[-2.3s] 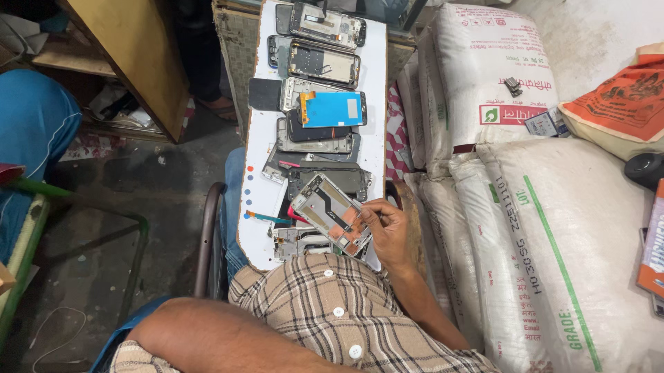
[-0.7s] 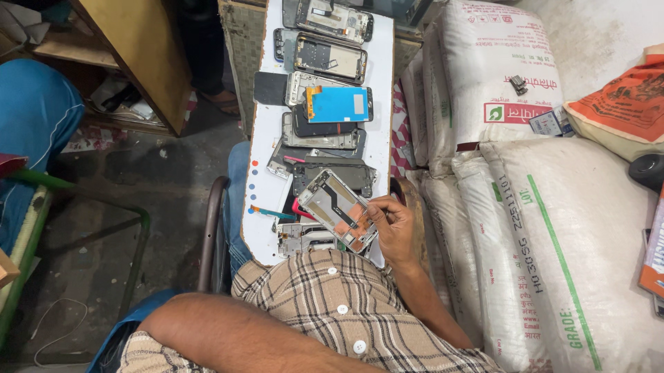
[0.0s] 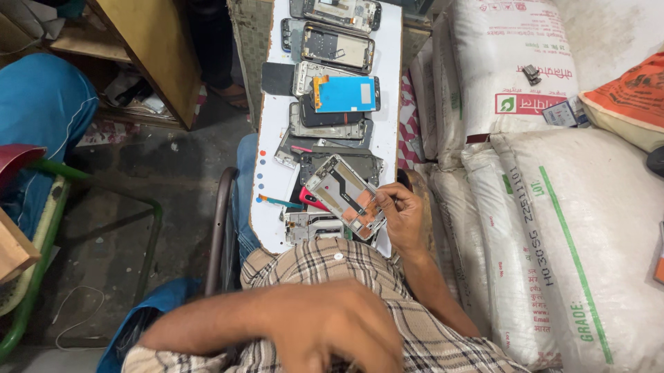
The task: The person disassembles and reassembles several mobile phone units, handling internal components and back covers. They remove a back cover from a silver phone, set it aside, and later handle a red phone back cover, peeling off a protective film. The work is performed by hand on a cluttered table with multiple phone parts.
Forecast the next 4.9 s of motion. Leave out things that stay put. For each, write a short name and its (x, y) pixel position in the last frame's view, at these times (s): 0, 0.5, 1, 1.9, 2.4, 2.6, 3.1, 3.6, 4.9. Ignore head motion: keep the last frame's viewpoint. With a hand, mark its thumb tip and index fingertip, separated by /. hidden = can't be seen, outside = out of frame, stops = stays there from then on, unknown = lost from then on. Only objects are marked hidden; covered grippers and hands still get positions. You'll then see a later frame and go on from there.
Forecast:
silver phone frame with black flex cable and copper foil: (347, 197) (345, 198) (344, 199) (345, 201) (343, 197) (346, 195) (345, 202) (327, 220) (346, 224)
left hand: (366, 366)/(367, 352) (297, 220)/(298, 204) (331, 294)/(344, 279) outside (379, 320)/(401, 293) (358, 301)/(377, 283) (318, 231)/(309, 186) (321, 232)/(313, 179) (362, 258)/(349, 194)
right hand: (379, 195)/(375, 195) (377, 196)/(373, 195) (377, 197)/(373, 195) (376, 198)/(373, 196) (374, 195)/(371, 194) (378, 190)/(376, 189) (369, 197)/(364, 200) (350, 212)/(344, 213) (359, 213)/(358, 207)

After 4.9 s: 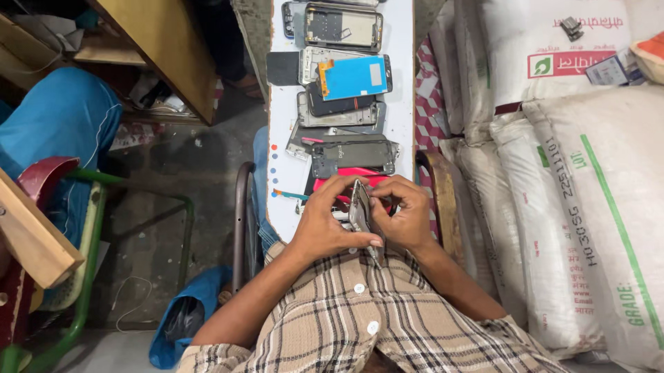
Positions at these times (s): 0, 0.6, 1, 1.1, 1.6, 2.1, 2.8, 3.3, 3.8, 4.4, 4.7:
silver phone frame with black flex cable and copper foil: (361, 212) (362, 214) (362, 215) (361, 216) (359, 219) (357, 218) (357, 217) (358, 218) (355, 217) (340, 199) (341, 200)
left hand: (378, 246)/(361, 181) (379, 248)/(365, 181) (379, 245)/(365, 182) (379, 244)/(364, 182) (376, 244)/(362, 184) (373, 245)/(361, 183) (373, 245)/(361, 184) (373, 242)/(358, 183) (365, 232)/(349, 177) (318, 210)/(319, 163) (323, 212)/(322, 163)
right hand: (375, 200)/(373, 194) (377, 208)/(375, 202) (377, 208)/(374, 204) (377, 208)/(374, 203) (378, 208)/(375, 205) (377, 207)/(374, 204) (375, 208)/(374, 205) (376, 207)/(372, 202) (374, 205)/(373, 201) (387, 194)/(382, 195) (386, 196)/(383, 197)

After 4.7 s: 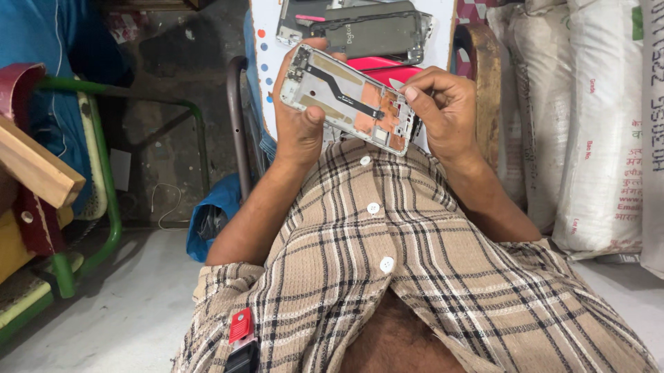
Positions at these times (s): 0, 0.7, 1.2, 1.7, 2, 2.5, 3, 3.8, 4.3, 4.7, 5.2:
silver phone frame with black flex cable and copper foil: (348, 99) (361, 104) (383, 122) (404, 118) (411, 118) (414, 101) (413, 93) (398, 111) (402, 107) (400, 113) (394, 110)
small thin metal blade: (397, 85) (410, 69) (429, 59) (438, 32) (444, 27) (441, 23) (444, 7) (429, 35) (433, 29) (429, 38) (425, 37)
left hand: (320, 119)/(321, 45) (354, 135)/(321, 49) (345, 147)/(345, 96) (379, 111)/(379, 94) (380, 114)/(378, 99) (378, 104)/(376, 91) (379, 100)/(379, 89) (375, 94)/(373, 89) (378, 97)/(374, 84) (377, 96)/(379, 78) (378, 92)/(380, 75)
right hand: (410, 93)/(404, 94) (433, 72)/(422, 74) (443, 62)/(431, 69) (441, 51)/(443, 45) (445, 49)/(448, 36) (456, 61)/(445, 42) (454, 43)/(446, 32) (437, 53)/(434, 52) (438, 48)/(436, 53) (431, 51)/(431, 56) (429, 51)/(429, 57)

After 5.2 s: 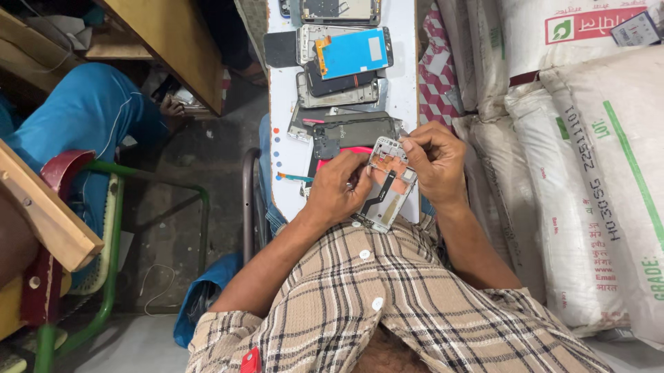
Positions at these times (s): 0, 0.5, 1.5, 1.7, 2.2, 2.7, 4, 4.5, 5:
silver phone frame with black flex cable and copper foil: (385, 184) (391, 184) (383, 181) (385, 181) (392, 185) (387, 191) (367, 195) (374, 182) (366, 177)
small thin metal blade: (404, 134) (404, 130) hidden hidden hidden (407, 138) hidden (386, 133) hidden
left hand: (371, 171)/(373, 159) (372, 172)/(373, 158) (368, 169)/(365, 160) (366, 169)/(365, 160) (352, 288)/(379, 263) outside (340, 245)/(338, 193) (368, 194)/(368, 176) (362, 187)/(361, 168)
right hand: (408, 142)/(408, 147) (410, 141)/(411, 146) (400, 141)/(402, 145) (402, 141)/(402, 143) (416, 140)/(413, 140) (414, 144)/(411, 144) (397, 149)/(394, 148) (392, 138)/(387, 141) (385, 141)/(377, 147)

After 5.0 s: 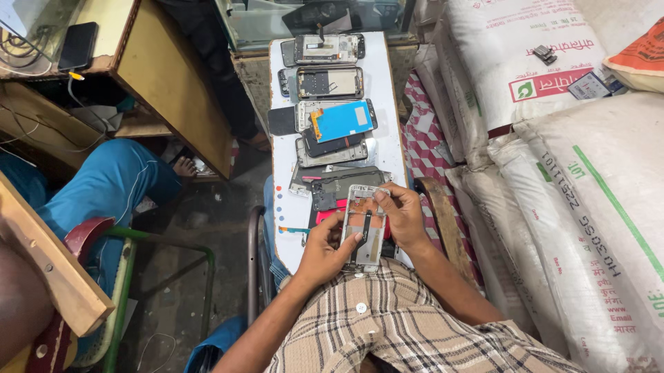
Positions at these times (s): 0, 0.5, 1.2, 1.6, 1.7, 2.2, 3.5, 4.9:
silver phone frame with black flex cable and copper foil: (363, 227) (364, 225) (364, 228) (359, 218) (357, 216) (356, 216) (363, 225) (359, 220)
left hand: (360, 236)/(358, 219) (360, 234)/(359, 217) (355, 231)/(356, 216) (351, 222)/(351, 207) (349, 223)/(349, 208) (347, 223)/(347, 207) (356, 232)/(355, 220) (351, 227)/(351, 211)
right hand: (378, 193)/(372, 199) (378, 194)/(372, 203) (376, 196)/(375, 206) (378, 197)/(376, 207) (378, 201)/(376, 207) (374, 200)/(372, 200) (381, 195)/(380, 197) (378, 195)/(378, 184)

